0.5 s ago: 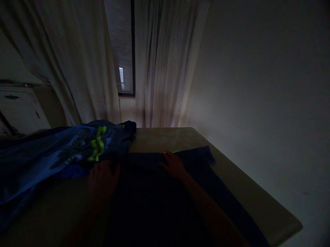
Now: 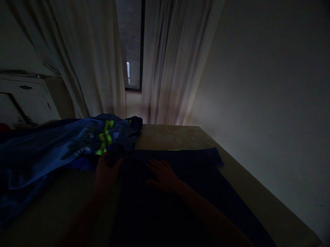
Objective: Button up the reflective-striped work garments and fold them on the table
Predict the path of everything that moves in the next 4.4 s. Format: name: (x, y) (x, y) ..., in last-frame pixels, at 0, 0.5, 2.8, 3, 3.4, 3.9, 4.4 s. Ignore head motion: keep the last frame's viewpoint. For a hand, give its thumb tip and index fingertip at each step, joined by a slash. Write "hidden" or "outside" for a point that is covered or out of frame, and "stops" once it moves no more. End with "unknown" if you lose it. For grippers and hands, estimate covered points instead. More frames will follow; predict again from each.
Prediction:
dark navy work garment with thin green trim: (170, 192) (171, 192) (142, 176) (154, 187) (151, 181) stops
left hand: (121, 158)/(109, 149) (136, 177)/(149, 166) (172, 161)/(172, 149) (183, 165)/(185, 157) (184, 165)/(182, 158) (186, 167)/(186, 159) (187, 167)/(185, 164)
right hand: (147, 180)/(146, 163) (155, 168)/(155, 153) unknown

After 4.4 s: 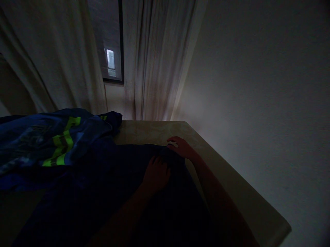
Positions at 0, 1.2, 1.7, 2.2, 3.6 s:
dark navy work garment with thin green trim: (129, 189) (136, 179) (134, 180) (134, 182) (138, 194)
left hand: (170, 167)/(169, 163) (173, 155)/(174, 149) (172, 157)/(174, 147) (174, 158)/(175, 150) (72, 191)/(87, 173)
right hand: (167, 145)/(167, 142) (180, 143)/(178, 142) (187, 142)/(189, 142) (178, 139)/(175, 137) (166, 154)/(163, 149)

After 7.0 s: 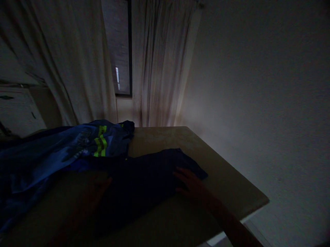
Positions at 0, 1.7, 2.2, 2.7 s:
dark navy work garment with thin green trim: (150, 182) (192, 147) (195, 165) (189, 149)
right hand: (181, 185)/(177, 172) (180, 151)/(180, 147) (206, 165)/(203, 161) (188, 167)/(186, 159)

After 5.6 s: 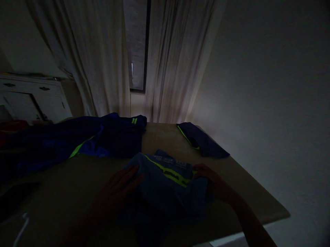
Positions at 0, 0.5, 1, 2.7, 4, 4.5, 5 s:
blue short-sleeved work shirt with reflective stripes: (165, 189) (157, 179) (149, 170) (155, 182) (155, 174) (154, 177) (154, 174)

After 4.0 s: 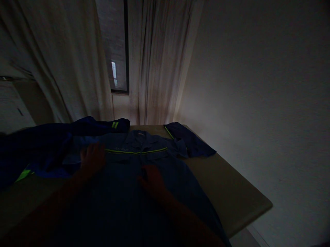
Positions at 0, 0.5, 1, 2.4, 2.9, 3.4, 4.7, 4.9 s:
blue short-sleeved work shirt with reflective stripes: (139, 187) (139, 190) (138, 187) (138, 177) (135, 178) (138, 183) (133, 189) (133, 188)
right hand: (138, 178)/(141, 168) (144, 170)/(142, 168) (142, 167)/(141, 168) (144, 189)/(144, 186) (145, 187)/(144, 185) (143, 185)/(144, 186) stops

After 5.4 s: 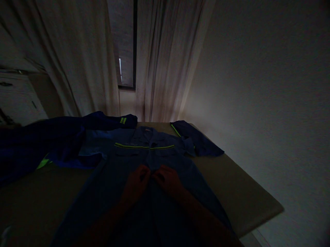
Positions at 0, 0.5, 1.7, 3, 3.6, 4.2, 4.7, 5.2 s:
left hand: (151, 170)/(150, 173) (150, 170)/(149, 172) (149, 170)/(148, 172) (150, 170)/(150, 171) (148, 168)/(149, 169) (150, 169)/(149, 176) (148, 170)/(148, 174) (148, 172)/(149, 162)
right hand: (152, 176)/(152, 177) (151, 175)/(153, 177) (152, 177)/(152, 177) (151, 180)/(150, 179) (152, 180)/(151, 177) (153, 180)/(151, 180) (153, 177)/(153, 176) (151, 166)/(151, 156)

